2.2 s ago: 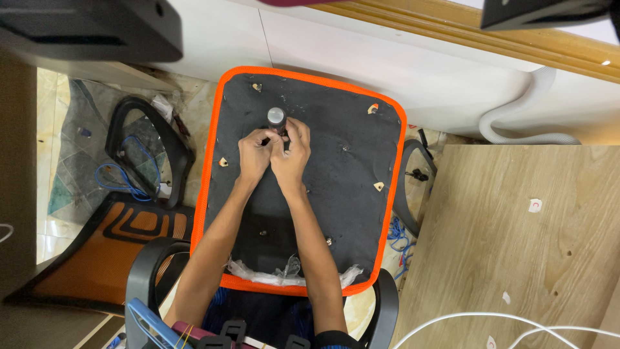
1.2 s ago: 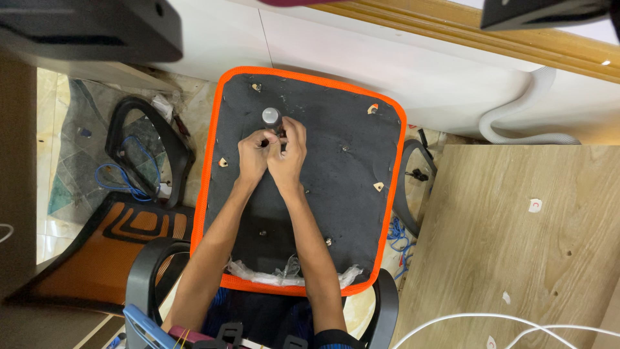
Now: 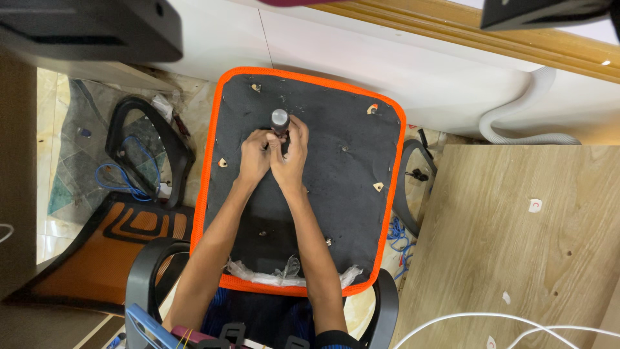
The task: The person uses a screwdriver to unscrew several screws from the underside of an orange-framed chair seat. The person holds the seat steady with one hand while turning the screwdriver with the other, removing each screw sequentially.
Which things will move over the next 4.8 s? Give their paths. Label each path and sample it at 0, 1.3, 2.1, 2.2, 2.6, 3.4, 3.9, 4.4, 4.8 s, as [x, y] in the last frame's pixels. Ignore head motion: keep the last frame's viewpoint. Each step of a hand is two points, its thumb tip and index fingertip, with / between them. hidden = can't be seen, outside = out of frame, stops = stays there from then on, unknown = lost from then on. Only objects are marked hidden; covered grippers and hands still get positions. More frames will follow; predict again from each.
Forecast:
red and black screwdriver: [280, 129] [285, 129] [278, 130] [281, 130] [278, 130] [282, 130] [285, 126] [298, 127] [286, 124]
right hand: [270, 134]/[281, 121] [276, 131]/[284, 120] [273, 132]/[280, 119] [271, 135]/[279, 120] [270, 132]/[279, 121] [275, 131]/[284, 120] [282, 134]/[280, 121] [290, 133]/[294, 118] [284, 136]/[290, 118]

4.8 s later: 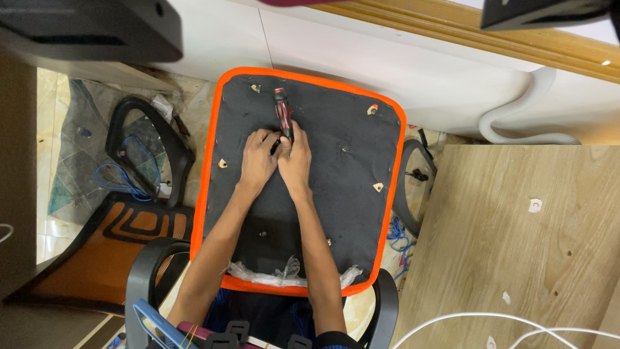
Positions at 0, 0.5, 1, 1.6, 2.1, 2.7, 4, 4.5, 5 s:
red and black screwdriver: [286, 124] [272, 129] [265, 140] stops
small metal screw: [271, 134] [257, 131] hidden hidden [231, 157] stops
left hand: [279, 142]/[279, 133] [261, 133]/[256, 123] [245, 135]/[243, 116] [251, 143]/[251, 126] [218, 149]/[214, 130] [218, 149]/[215, 130] [214, 167]/[224, 154] [229, 168]/[225, 156] [226, 165]/[225, 155]
right hand: [284, 136]/[290, 118] [272, 145]/[278, 123] [253, 151]/[253, 136] [251, 157]/[248, 143] [234, 161]/[231, 149] [229, 164]/[226, 153] [220, 170]/[231, 163] [223, 164]/[232, 163] [225, 162]/[230, 157]

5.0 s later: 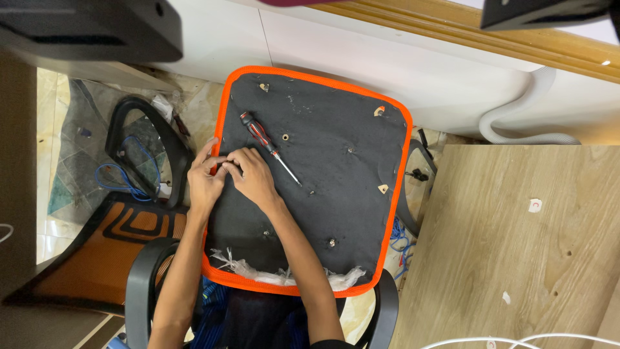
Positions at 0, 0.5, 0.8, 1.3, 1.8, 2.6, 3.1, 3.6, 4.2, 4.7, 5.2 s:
red and black screwdriver: [266, 143] [266, 143] [266, 143] [266, 143] [266, 143] [266, 143] [266, 143] [266, 143] [267, 144] [270, 131] [232, 146]
right hand: [226, 164]/[231, 159] [221, 165]/[232, 161] [228, 167]/[229, 160] [223, 165]/[231, 160] [220, 168]/[232, 157] [223, 167]/[229, 160] [223, 170]/[229, 158] [224, 167]/[231, 162] [274, 158]/[283, 146] [249, 150]/[248, 146] [233, 154]/[229, 151]

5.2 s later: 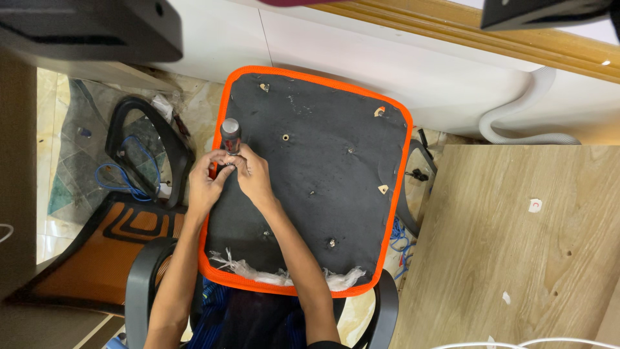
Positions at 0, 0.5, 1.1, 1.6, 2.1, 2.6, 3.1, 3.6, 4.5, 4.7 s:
red and black screwdriver: [232, 145] [234, 151] [219, 159] [225, 156] [209, 162] [209, 160] [212, 156] [210, 157] [209, 157] [213, 161]
left hand: [232, 168]/[224, 152] [231, 167]/[223, 151] [229, 166]/[222, 158] [226, 164]/[225, 160] [222, 167]/[224, 170] [221, 168]/[225, 166] stops
right hand: [233, 154]/[229, 151] [234, 157]/[231, 154] [228, 160]/[227, 156] [225, 161]/[225, 157] [221, 166]/[219, 158] [222, 166]/[218, 158] [225, 165]/[220, 157] [225, 164]/[221, 156] [224, 163]/[220, 155] [223, 166]/[224, 159]

